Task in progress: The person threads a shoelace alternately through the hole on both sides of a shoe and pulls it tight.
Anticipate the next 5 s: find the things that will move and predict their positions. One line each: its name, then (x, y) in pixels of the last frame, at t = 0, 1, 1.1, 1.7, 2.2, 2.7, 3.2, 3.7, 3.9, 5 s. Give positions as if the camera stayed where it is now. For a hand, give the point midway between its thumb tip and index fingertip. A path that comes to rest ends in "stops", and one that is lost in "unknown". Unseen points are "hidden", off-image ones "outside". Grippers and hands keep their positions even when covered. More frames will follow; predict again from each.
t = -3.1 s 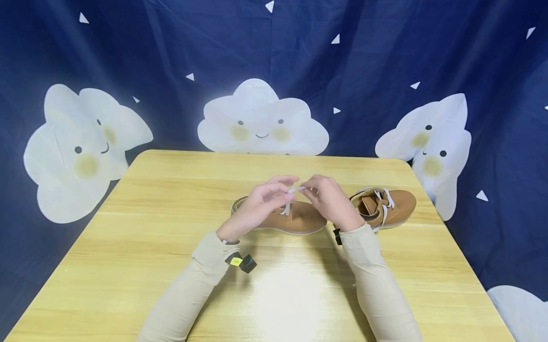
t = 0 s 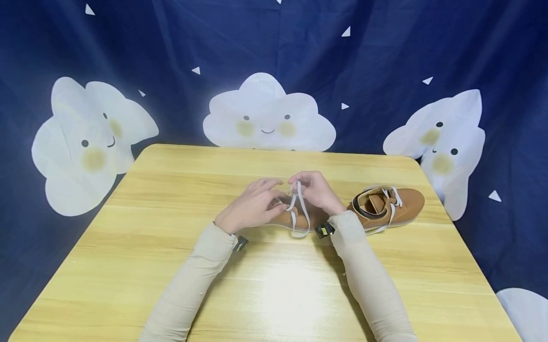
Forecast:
white shoelace: (296, 207) (296, 208) (296, 209) (296, 209) (295, 210) (294, 213) (294, 210) (292, 208) (289, 207) (285, 209)
left hand: (285, 205) (289, 211) (290, 212) (298, 211) (293, 205) (291, 207) (288, 207) (283, 222) (282, 229) (260, 242)
right hand: (290, 186) (287, 190) (287, 190) (288, 189) (302, 196) (303, 221) (306, 222) (307, 223) (306, 221) (305, 215)

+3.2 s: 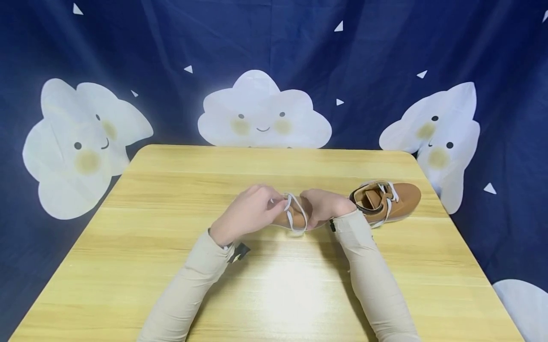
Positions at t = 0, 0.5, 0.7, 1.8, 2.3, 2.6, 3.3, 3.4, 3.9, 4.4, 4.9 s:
left hand: (285, 205) (279, 221) (278, 228) (257, 240) (281, 217) (284, 218) (286, 211) (285, 211) (277, 218) (284, 216) (287, 209)
right hand: (303, 220) (304, 221) (303, 219) (302, 212) (292, 207) (292, 207) (289, 199) (287, 197) stops

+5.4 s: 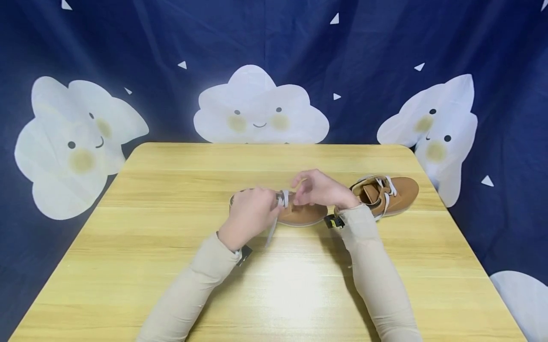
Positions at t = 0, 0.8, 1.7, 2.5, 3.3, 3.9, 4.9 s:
white shoelace: (282, 200) (279, 199) (277, 199) (279, 202) (282, 190) (288, 190) (282, 202)
left hand: (276, 212) (262, 210) (255, 212) (273, 216) (263, 187) (268, 207) (266, 208)
right hand: (291, 197) (294, 209) unknown

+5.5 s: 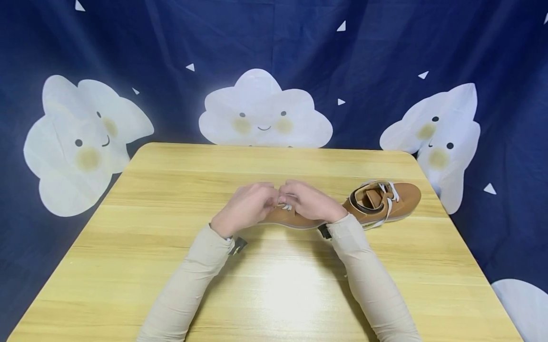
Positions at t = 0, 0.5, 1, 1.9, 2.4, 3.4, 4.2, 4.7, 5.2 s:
white shoelace: (285, 204) (284, 205) (285, 206) (280, 202) (275, 210) stops
left hand: (268, 210) (271, 208) (272, 218) (265, 222) (262, 234) (255, 248) (269, 218) (264, 222) (257, 188)
right hand: (278, 204) (278, 204) (277, 202) (295, 216) (294, 213) stops

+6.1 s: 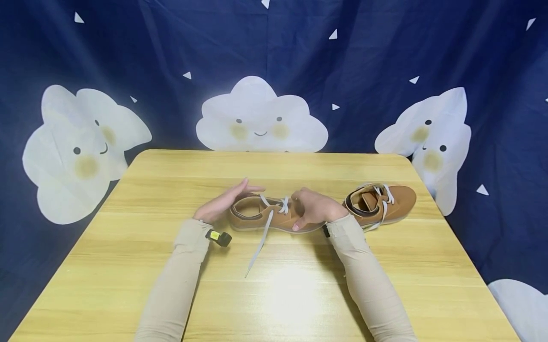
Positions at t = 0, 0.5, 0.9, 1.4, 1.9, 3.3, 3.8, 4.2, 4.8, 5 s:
left hand: (253, 185) (250, 174) (241, 163) (249, 165) (271, 180) (266, 198) stops
right hand: (290, 215) (290, 217) (290, 215) (287, 209) (267, 186) (277, 199) (276, 204) stops

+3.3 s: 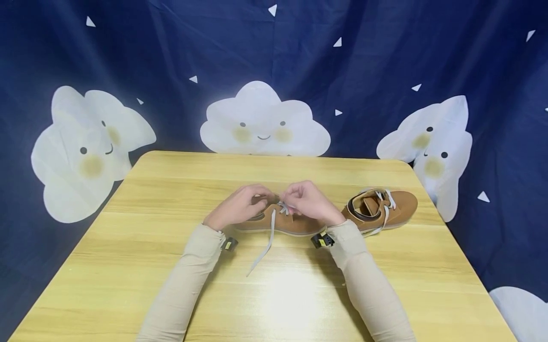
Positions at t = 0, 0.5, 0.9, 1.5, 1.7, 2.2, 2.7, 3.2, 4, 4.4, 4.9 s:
left hand: (269, 201) (269, 202) (270, 200) (269, 201) (268, 199) (265, 189) (245, 169) (256, 183) (267, 193) (264, 187) (251, 216)
right hand: (280, 202) (278, 207) (277, 207) (278, 209) (278, 209) (288, 203) (292, 221) (292, 222) (292, 218) (292, 217) (306, 224)

